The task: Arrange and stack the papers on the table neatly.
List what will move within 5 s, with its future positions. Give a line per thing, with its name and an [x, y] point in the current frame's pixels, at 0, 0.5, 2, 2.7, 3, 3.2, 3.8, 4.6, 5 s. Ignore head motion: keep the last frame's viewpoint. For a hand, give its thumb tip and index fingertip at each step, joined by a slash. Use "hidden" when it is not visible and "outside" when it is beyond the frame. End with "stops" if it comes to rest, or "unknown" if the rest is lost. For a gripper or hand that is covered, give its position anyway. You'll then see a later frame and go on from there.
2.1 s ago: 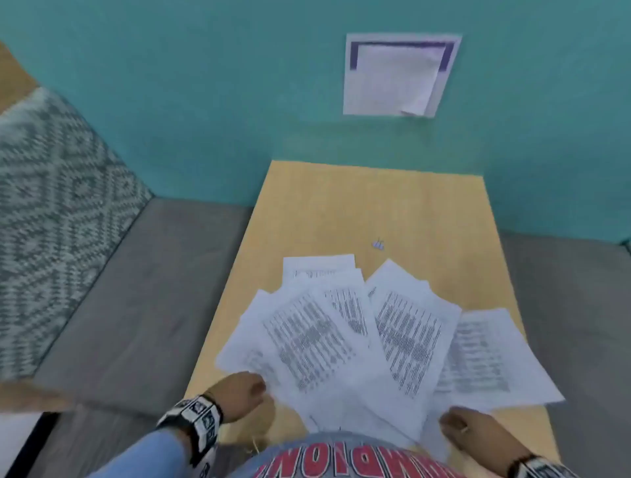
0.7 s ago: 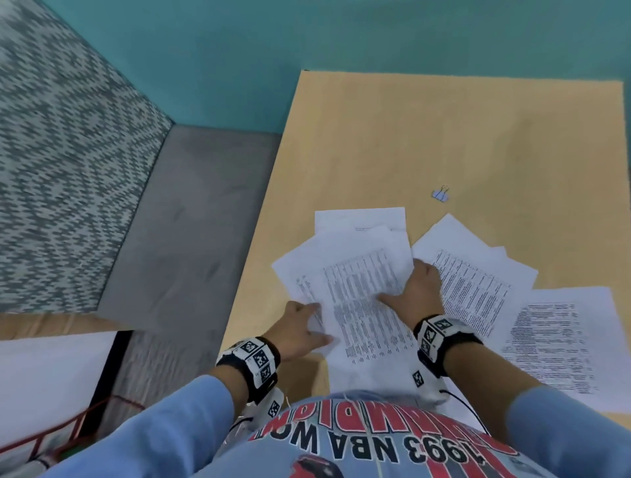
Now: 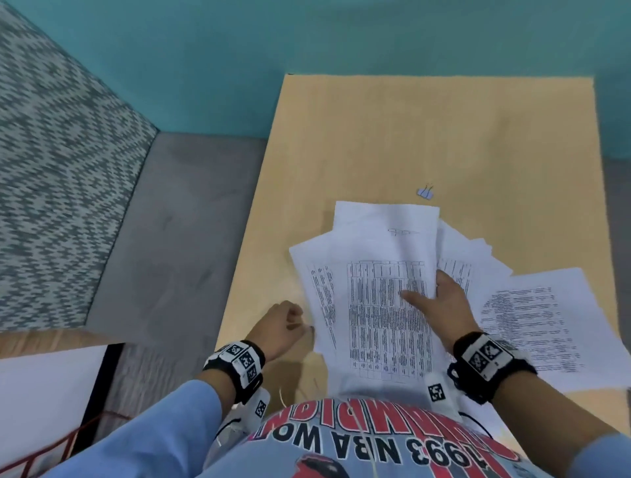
stack of printed papers: [385, 306] [451, 343] [458, 344] [398, 300] [406, 295] [462, 307] [519, 357] [500, 318] [493, 320]
left hand: [304, 329]/[301, 317] [393, 328]/[375, 326] [415, 314]/[407, 292] [351, 284]/[345, 264] [350, 279]/[347, 254] [389, 285]/[388, 257] [433, 303]/[434, 269] [415, 299]/[420, 276] [414, 293]/[412, 274]
right hand: [402, 292]/[411, 279] [480, 338]/[490, 332] [486, 332]/[495, 316] [486, 269]/[519, 293] [556, 274]/[564, 267] [614, 309]/[611, 284] outside/[593, 320] [550, 328]/[557, 308] [536, 335]/[553, 327]

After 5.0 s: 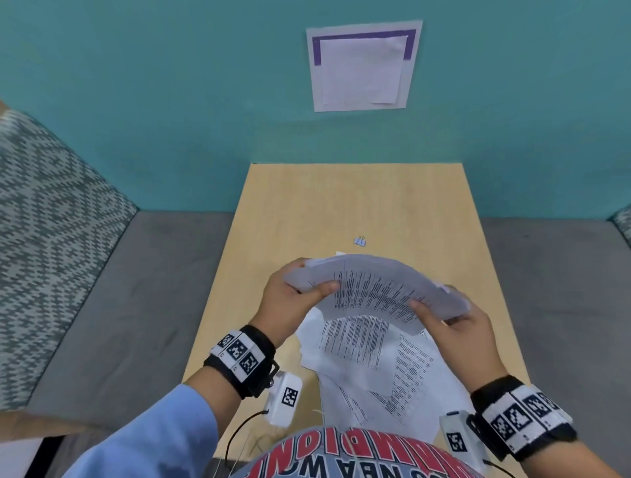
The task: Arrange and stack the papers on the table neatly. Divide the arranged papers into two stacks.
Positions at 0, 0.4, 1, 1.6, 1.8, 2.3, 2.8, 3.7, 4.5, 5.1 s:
stack of printed papers: [375, 290] [377, 288] [366, 311] [365, 314] [365, 317] [372, 314] [370, 298] [301, 295] [256, 300] [255, 330]
second stack of printed papers: [380, 375] [380, 375] [380, 375] [380, 375] [380, 375] [380, 375] [380, 375] [375, 338] [381, 354] [386, 365]
left hand: [333, 287]/[328, 272] [333, 283]/[327, 269] [333, 276]/[344, 280] [311, 327]/[309, 319] [306, 327]/[306, 330] [310, 310]/[315, 311] [336, 284]/[334, 250] [280, 303]/[261, 311] [243, 307]/[228, 314] [238, 341]/[224, 357]
right hand: [413, 306]/[418, 297] [416, 298]/[420, 287] [405, 303]/[407, 302] [416, 331]/[415, 323] [425, 331]/[419, 330] [432, 317]/[437, 298] [398, 295]/[393, 289] [383, 291]/[390, 310] [418, 333]/[424, 326] [427, 367]/[430, 358]

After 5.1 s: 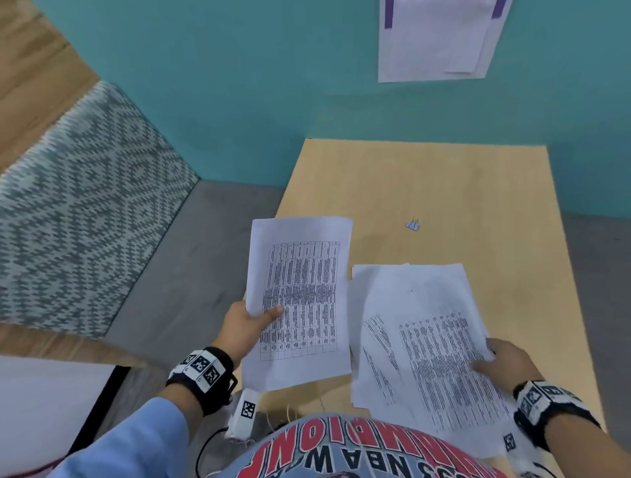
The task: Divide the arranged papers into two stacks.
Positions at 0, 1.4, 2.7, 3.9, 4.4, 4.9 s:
stack of printed papers: [299, 300] [269, 303] [365, 305] [420, 309] [414, 288] [415, 287]
second stack of printed papers: [429, 355] [405, 336] hidden [418, 360] stops
left hand: [282, 307]/[268, 320] [254, 312]/[234, 324] [350, 283]/[349, 282] [382, 309]/[386, 303] [372, 294]/[372, 275] [378, 268]/[378, 248]
right hand: [475, 365]/[479, 357] [424, 348]/[425, 347] [502, 326]/[494, 305] [449, 325]/[457, 324] [446, 305]/[450, 296] [445, 297]/[448, 296]

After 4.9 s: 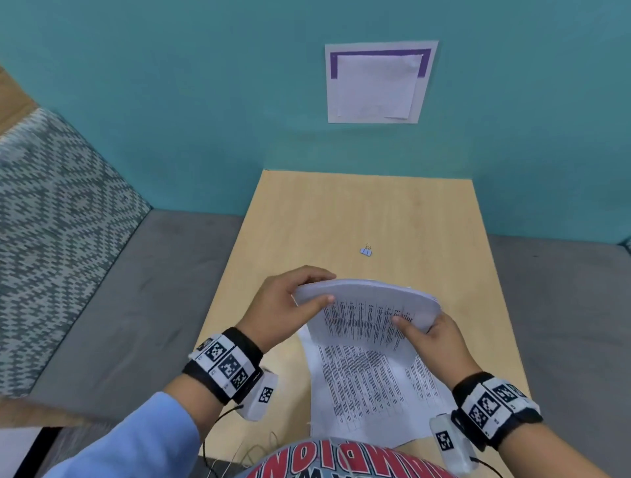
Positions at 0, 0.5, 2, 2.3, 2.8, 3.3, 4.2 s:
stack of printed papers: [367, 312] [366, 317] [238, 323] [230, 321] [241, 321] [249, 332] [264, 336]
second stack of printed papers: [370, 384] [370, 384] [363, 361] [356, 361] [359, 366] [372, 360] [403, 348]
left hand: [332, 297]/[331, 278] [340, 325]/[337, 307] [221, 325]/[216, 329] [213, 326]/[203, 340] [227, 326]/[205, 339] [234, 336]/[230, 337] [253, 337]/[245, 339]
right hand: [394, 319]/[397, 319] [383, 335]/[390, 321] [368, 348]/[410, 338] [365, 349]/[383, 351] [373, 358]/[388, 351] [396, 355]/[413, 339] [423, 333]/[439, 313]

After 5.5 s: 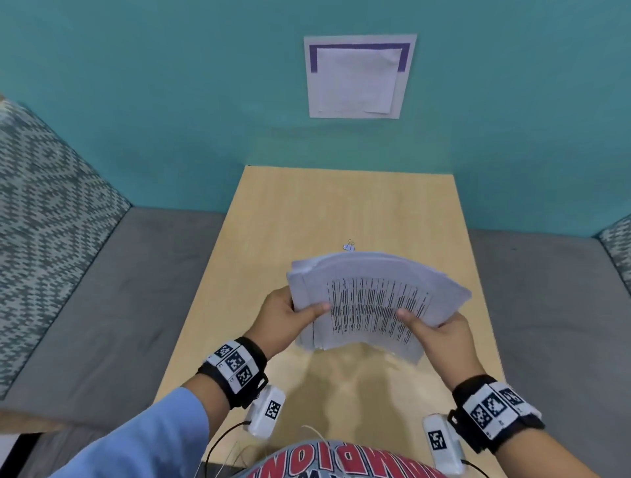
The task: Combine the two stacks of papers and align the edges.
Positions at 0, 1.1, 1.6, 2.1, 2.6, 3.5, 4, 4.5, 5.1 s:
stack of printed papers: [373, 302] [352, 325] [372, 284] [354, 301] [353, 296] [344, 329] [358, 313] [348, 310] [346, 331]
left hand: [324, 307]/[324, 297] [324, 292]/[327, 295] [294, 294]/[295, 283] [296, 309]/[295, 302] [295, 302]/[297, 295] [331, 292]/[333, 270] [335, 307]/[337, 303] [322, 287]/[325, 285] [320, 254]/[306, 285]
right hand: [401, 313]/[406, 303] [404, 308]/[409, 292] [432, 304]/[434, 297] [403, 323]/[407, 326] [408, 317]/[406, 311] [367, 308]/[357, 307] [375, 308]/[374, 304] [373, 307]/[371, 292] [411, 267]/[390, 294]

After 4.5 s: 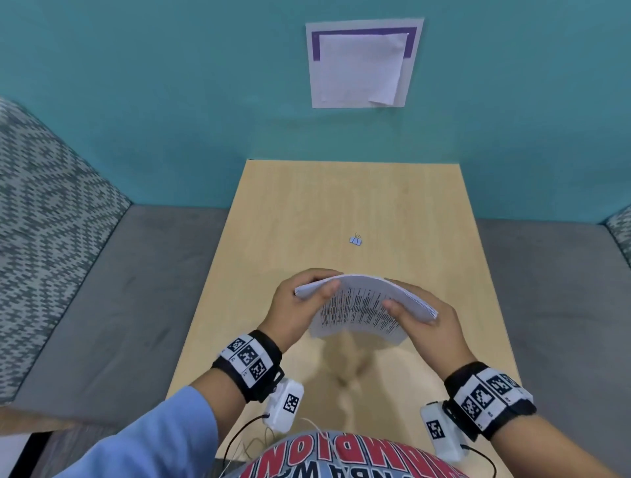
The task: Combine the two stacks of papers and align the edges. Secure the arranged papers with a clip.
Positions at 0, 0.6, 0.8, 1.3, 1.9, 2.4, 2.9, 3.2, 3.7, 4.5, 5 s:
stack of printed papers: [363, 306] [362, 327] [362, 334] [366, 321] [279, 298] [272, 284] [300, 277] [327, 283] [347, 312] [333, 315] [344, 316]
small light blue binder clip: [356, 240] [356, 240] [356, 240] [356, 240] [356, 240] [353, 239] [368, 263] [387, 302] [428, 267] [407, 276] [394, 270]
left hand: [336, 283]/[337, 281] [333, 249]/[319, 281] [327, 240]/[300, 267] [335, 319]/[336, 309] [256, 293]/[249, 313] [250, 285]/[236, 314] [275, 283]/[247, 292] [296, 287]/[261, 296] [309, 308]/[273, 323] [271, 302]/[289, 310] [298, 315]/[265, 330]
right hand: [388, 302]/[386, 287] [429, 260]/[405, 289] [433, 254]/[398, 276] [435, 235]/[406, 254] [370, 248]/[376, 245] [356, 232]/[358, 238] [373, 266]/[374, 249] [398, 314]/[390, 290] [438, 283]/[441, 267] [419, 292]/[423, 292] [400, 290]/[399, 279]

